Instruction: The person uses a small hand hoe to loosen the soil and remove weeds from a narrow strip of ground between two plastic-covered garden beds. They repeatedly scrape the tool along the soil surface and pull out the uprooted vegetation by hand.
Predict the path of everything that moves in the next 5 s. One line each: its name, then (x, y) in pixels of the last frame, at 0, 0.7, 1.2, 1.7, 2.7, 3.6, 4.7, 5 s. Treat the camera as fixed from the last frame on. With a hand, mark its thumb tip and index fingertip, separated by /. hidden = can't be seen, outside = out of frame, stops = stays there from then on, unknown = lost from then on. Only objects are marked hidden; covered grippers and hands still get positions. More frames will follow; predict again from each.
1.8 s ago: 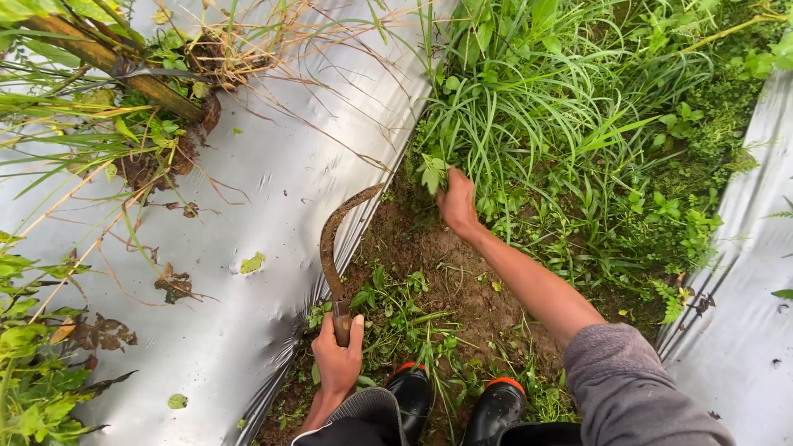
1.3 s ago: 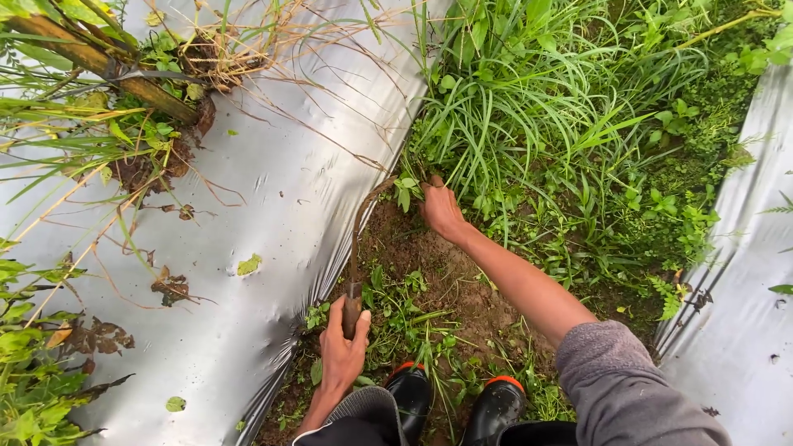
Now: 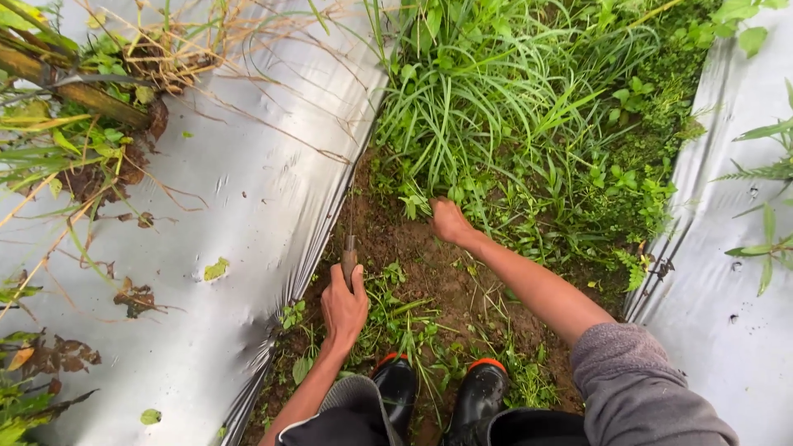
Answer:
curved sickle-like hand hoe with wooden handle: (351, 235) (346, 236) (347, 239) (358, 227) (351, 231) (366, 227) (340, 264) (340, 268)
clump of small leafy green weeds: (415, 202) (414, 206) (413, 208) (409, 213) (406, 219) (401, 242) stops
left hand: (356, 267)/(351, 272) (358, 268)/(354, 277) (358, 270)/(355, 280) (365, 260)/(361, 268) (362, 266)/(356, 274) (369, 256)/(358, 256) (348, 298)/(346, 307) (347, 302)/(344, 309)
right hand: (428, 220)/(431, 209) (430, 228)/(430, 211) (426, 230)/(428, 213) (425, 233)/(424, 217) (424, 240)/(422, 220) (427, 238)/(414, 232) (428, 240)/(415, 234) (406, 223)/(416, 215)

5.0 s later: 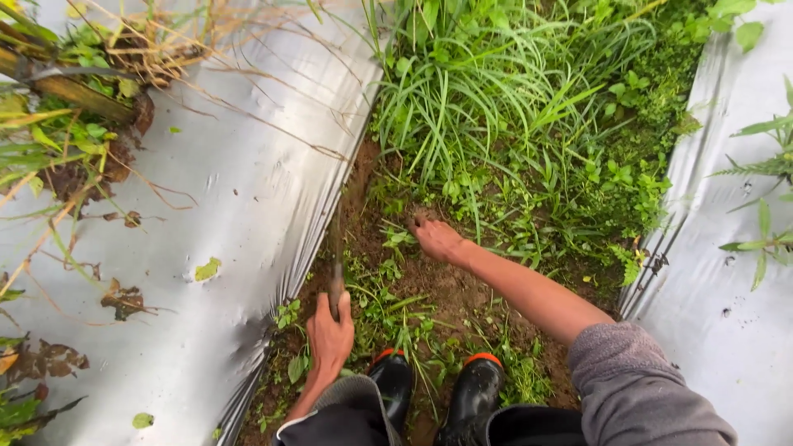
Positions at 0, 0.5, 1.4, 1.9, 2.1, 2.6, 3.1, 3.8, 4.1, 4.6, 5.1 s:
curved sickle-like hand hoe with wooden handle: (337, 263) (342, 269) (359, 245) (349, 244) (349, 246) (346, 257) (342, 254) (342, 274) (343, 249) (358, 245) (359, 226)
clump of small leafy green weeds: (396, 237) (396, 237) (396, 237) (396, 237) (396, 237) (396, 237) (396, 237) (396, 237) (396, 237) (415, 192) (413, 191)
left hand: (344, 297)/(341, 304) (347, 305)/(342, 311) (360, 281)/(350, 285) (352, 277)/(347, 286) (354, 283)/(350, 291) (352, 294)/(341, 290) (349, 289)/(347, 294) (348, 309)/(342, 317) (352, 281)/(349, 293) (362, 271)/(350, 273) (364, 256)/(358, 264)
right hand: (405, 217)/(414, 208) (406, 214)/(416, 206) (429, 236)/(416, 230) (427, 241)/(416, 234) (430, 232)/(419, 225) (430, 236)/(419, 230) (413, 228)/(419, 223) (414, 224)/(417, 212) (429, 233)/(416, 224) (433, 215)/(436, 198) (428, 210)/(431, 191)

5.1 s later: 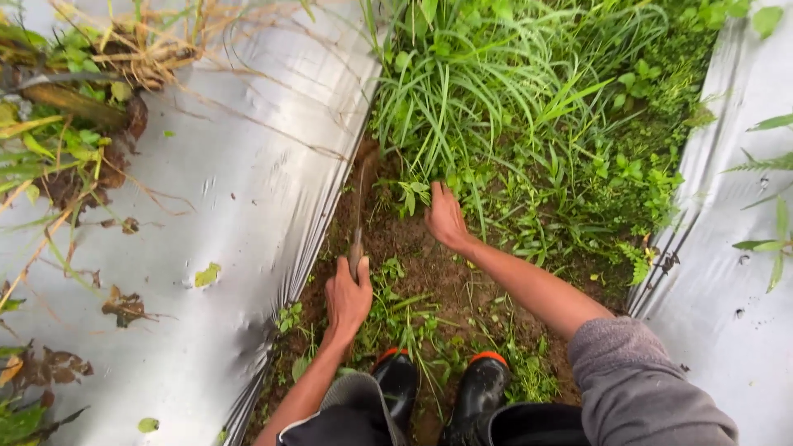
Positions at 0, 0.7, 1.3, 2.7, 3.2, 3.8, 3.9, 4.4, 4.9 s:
curved sickle-like hand hoe with wooden handle: (358, 230) (342, 242) (344, 252) (352, 249) (349, 253) (352, 259) (349, 272) (360, 270) (354, 272)
clump of small leafy green weeds: (411, 193) (383, 205) (395, 230) (398, 327) stops
left hand: (363, 261)/(358, 269) (348, 279)/(340, 280) (352, 288)/(346, 288) (355, 287)/(347, 291) (355, 288)/(348, 293) (355, 296)/(343, 296) (354, 313)/(345, 314) (349, 306)/(335, 292) (347, 299)/(342, 273)
right hand: (428, 211)/(431, 191) (360, 232)/(393, 161) (414, 220)/(401, 214) (421, 222)/(408, 211) (405, 224)/(399, 221) (392, 278)/(389, 250) (397, 286)/(403, 262) (399, 299)/(406, 264) (409, 304)/(409, 285)

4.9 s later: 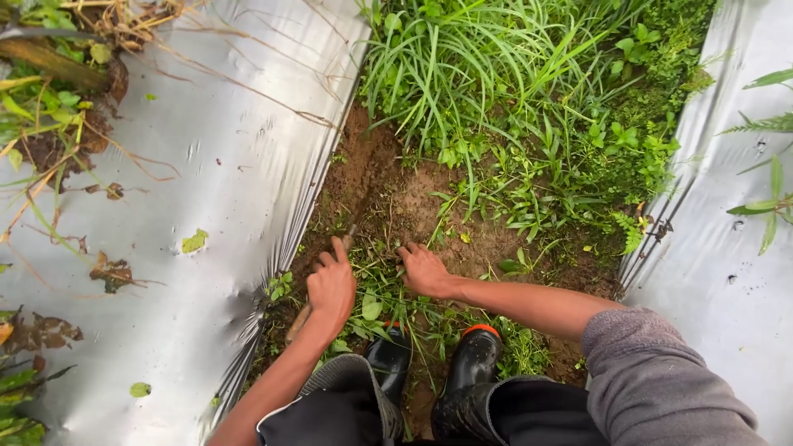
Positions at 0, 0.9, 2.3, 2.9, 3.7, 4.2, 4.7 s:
curved sickle-like hand hoe with wooden handle: (347, 240) (349, 251) (360, 249) (357, 249) (385, 241) (348, 245) (345, 268)
clump of small leafy green weeds: (387, 291) (387, 291) (387, 291) (387, 291) (387, 291) (372, 304) (374, 295)
left hand: (340, 267)/(334, 241) (339, 270)/(339, 243) (343, 316)/(336, 295) (353, 311)/(333, 307) (376, 254)/(358, 253) (337, 281)/(326, 281) (339, 301)/(327, 301)
right hand: (404, 275)/(403, 256) (398, 274)/(401, 262) (392, 241)/(369, 229) (427, 228)/(427, 228) (424, 287)/(417, 286) (370, 280)/(364, 274) (393, 264)/(407, 243)

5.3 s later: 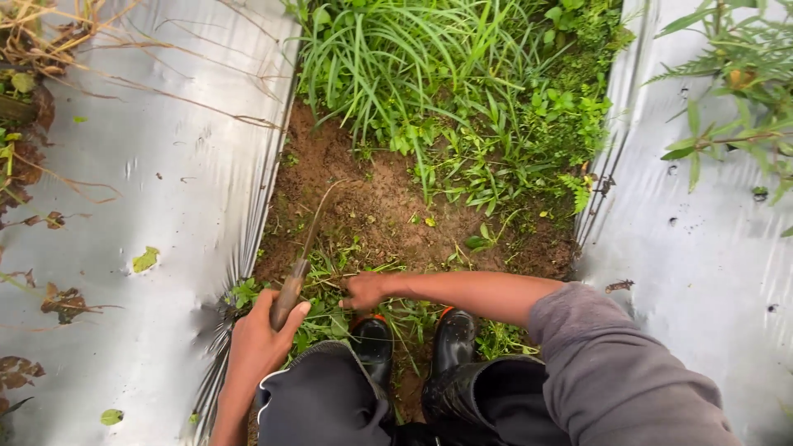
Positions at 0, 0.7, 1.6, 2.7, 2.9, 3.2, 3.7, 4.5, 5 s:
curved sickle-like hand hoe with wooden handle: (302, 263) (375, 222) (372, 198) (410, 182) (409, 193) (415, 189) (401, 206) (431, 204) (441, 209)
clump of small leafy green weeds: (325, 297) (355, 318) hidden hidden hidden hidden hidden hidden hidden
left hand: (307, 307)/(288, 313) (376, 258)/(360, 262) (369, 234)/(364, 247) (409, 199)/(398, 206) (406, 221)/(388, 218) (415, 218)/(400, 220) (394, 231)/(375, 228) (426, 225)/(410, 221) (436, 234)/(417, 231)
right hand: (336, 308)/(362, 308) (495, 214)/(494, 189) (499, 232)/(505, 228) (492, 186)/(490, 184) (495, 178)/(490, 178) (499, 183)/(494, 185) (497, 223)/(495, 226) (501, 247)/(502, 253) (510, 255)/(512, 264)

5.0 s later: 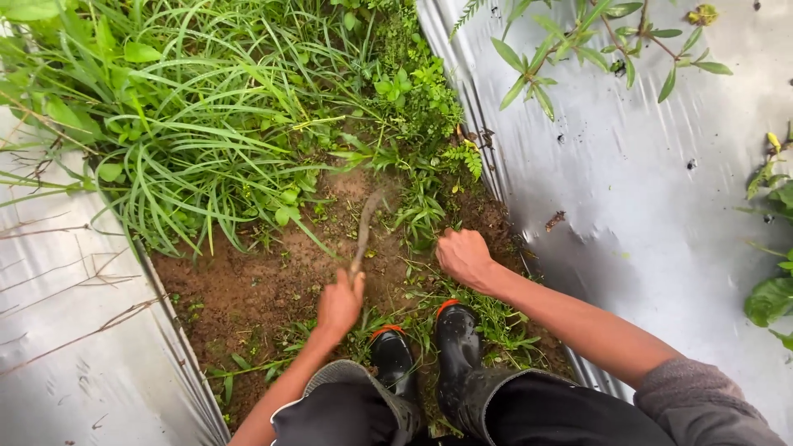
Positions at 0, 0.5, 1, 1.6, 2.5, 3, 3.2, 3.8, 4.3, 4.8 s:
curved sickle-like hand hoe with wooden handle: (361, 250) (335, 236) (361, 243) (362, 228) (333, 238) (359, 250) (338, 237) (346, 234) (345, 235) (359, 238)
left hand: (370, 278)/(353, 283) (343, 254)/(335, 262) (376, 265)/(364, 271) (366, 251)/(352, 257) (343, 256)/(333, 261) (368, 275)/(359, 283) (357, 257)/(345, 266) (357, 258)/(339, 268) (358, 251)/(352, 263) (372, 259)/(360, 265)
right hand: (444, 252)/(452, 257) (444, 254)/(450, 261) (446, 253)/(454, 260) (439, 246)/(448, 258) (443, 271)/(446, 267) (456, 288)/(464, 287) (457, 288)/(466, 288) (461, 288)/(468, 289) (455, 297)/(460, 285) (460, 288)/(468, 293)

